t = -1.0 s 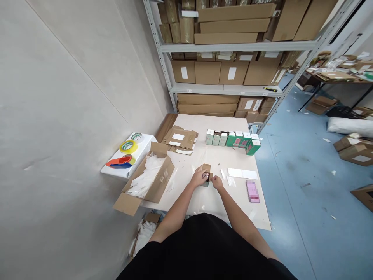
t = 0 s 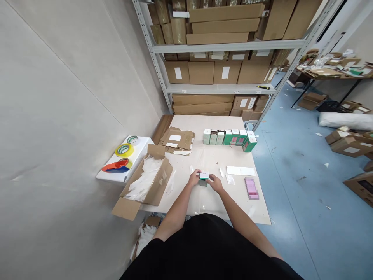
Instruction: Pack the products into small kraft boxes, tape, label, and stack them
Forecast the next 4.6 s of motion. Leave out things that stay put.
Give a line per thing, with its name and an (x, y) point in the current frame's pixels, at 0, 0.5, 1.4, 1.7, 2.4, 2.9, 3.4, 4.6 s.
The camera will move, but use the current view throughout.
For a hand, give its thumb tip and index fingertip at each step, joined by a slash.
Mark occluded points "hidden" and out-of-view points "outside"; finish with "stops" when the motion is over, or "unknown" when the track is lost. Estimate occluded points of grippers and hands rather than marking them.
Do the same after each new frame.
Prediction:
green and white product box: (203, 180) (204, 180) (207, 179) (207, 179) (189, 162) (184, 161) stops
orange and blue tape dispenser: (117, 166) (117, 166) (117, 166) (117, 166) (117, 166) (117, 166) (117, 166) (205, 174)
left hand: (199, 177)/(202, 173) (203, 181)/(202, 174) (202, 179)/(204, 173) (201, 182)/(203, 172) (183, 168)/(183, 158) (161, 159)/(158, 151) (104, 179)/(102, 175) (179, 160)/(179, 157)
right hand: (206, 180)/(207, 177) (207, 182)/(208, 176) (209, 179)/(208, 178) (207, 182)/(207, 177) (186, 170)/(187, 160) (178, 167)/(180, 159) (127, 174)/(124, 167) (207, 181)/(206, 181)

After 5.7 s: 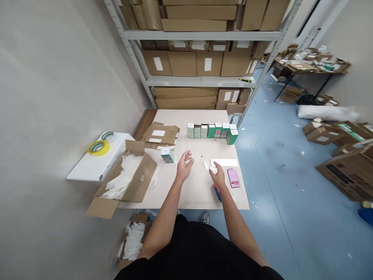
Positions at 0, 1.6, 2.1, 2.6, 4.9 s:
small kraft shipping box: hidden (157, 133) (161, 135) (156, 127) (185, 179)
left hand: (192, 159)/(189, 151) (148, 139)/(148, 137) (149, 140)/(149, 139) (144, 129)/(145, 129) (171, 184)/(167, 174)
right hand: (210, 170)/(213, 162) (163, 144)/(166, 140) (168, 149)/(169, 145) unknown

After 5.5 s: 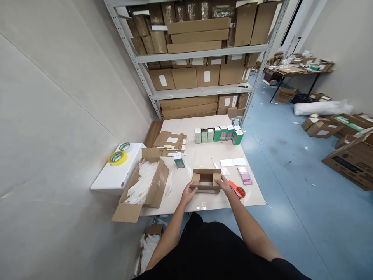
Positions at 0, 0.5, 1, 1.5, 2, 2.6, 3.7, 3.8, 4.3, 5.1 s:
orange and blue tape dispenser: (237, 190) (237, 190) (237, 190) (237, 190) (237, 187) (242, 181) (211, 177) (213, 178) (214, 178) (210, 178)
left hand: (196, 188)/(194, 182) (197, 186)/(188, 178) (198, 183)/(195, 175) (201, 182)/(195, 176) (203, 181)/(194, 174) (202, 182)/(194, 175) (200, 185)/(199, 178) (202, 185)/(201, 178) (204, 185)/(203, 170) (193, 170)/(191, 170)

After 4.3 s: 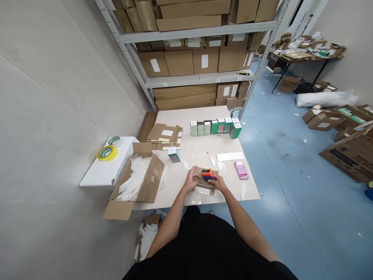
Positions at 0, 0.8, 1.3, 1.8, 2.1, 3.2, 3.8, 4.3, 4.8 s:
orange and blue tape dispenser: (208, 175) (204, 175) (205, 173) (204, 173) (203, 173) (202, 174) (204, 175) (219, 176) (236, 177)
left hand: (198, 182)/(197, 166) (186, 166)/(185, 166) (185, 166)/(185, 166) (184, 166)/(184, 167) (184, 167)/(184, 167) (190, 174)/(187, 168) (192, 184)/(198, 168) stops
right hand: (207, 181)/(207, 177) (207, 179)/(204, 172) (207, 172)/(207, 171) (206, 172)/(206, 171) (206, 172)/(205, 171) (204, 172)/(204, 171) (206, 174)/(207, 175) (220, 174)/(224, 176) (236, 176)/(241, 178)

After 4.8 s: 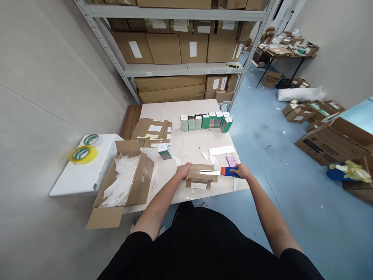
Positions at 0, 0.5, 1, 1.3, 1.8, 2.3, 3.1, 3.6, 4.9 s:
orange and blue tape dispenser: (230, 171) (221, 172) (221, 177) (225, 182) stops
left hand: (188, 181)/(193, 164) (188, 180)/(193, 165) (188, 181)/(192, 164) (197, 178)/(192, 163) (191, 169)/(191, 162) (185, 165)/(182, 164) unknown
right hand: (230, 170)/(234, 172) (219, 172)/(222, 172) (223, 176)/(223, 173) (205, 170)/(210, 171) unknown

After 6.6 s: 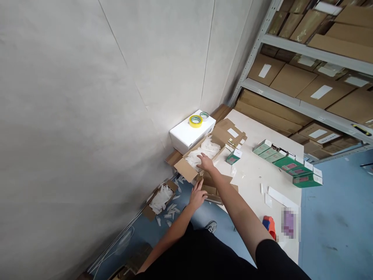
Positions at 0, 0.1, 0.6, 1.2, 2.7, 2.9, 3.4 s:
small kraft shipping box: (217, 188) (217, 188) (216, 192) (234, 191) (246, 181) stops
white foam padding piece: hidden (194, 161) (194, 159) (256, 180) (254, 150) stops
left hand: (205, 196)/(207, 196) (205, 197)/(207, 197) (204, 198)/(207, 197) (223, 195)/(224, 196) (234, 154)/(236, 148) (234, 152)/(232, 146) (233, 150)/(233, 146)
right hand: (198, 166)/(197, 156) (194, 166)/(193, 156) (198, 159)/(195, 159) (255, 183)/(250, 180) (246, 153)/(243, 153) (241, 152)/(236, 150) (241, 152)/(235, 151)

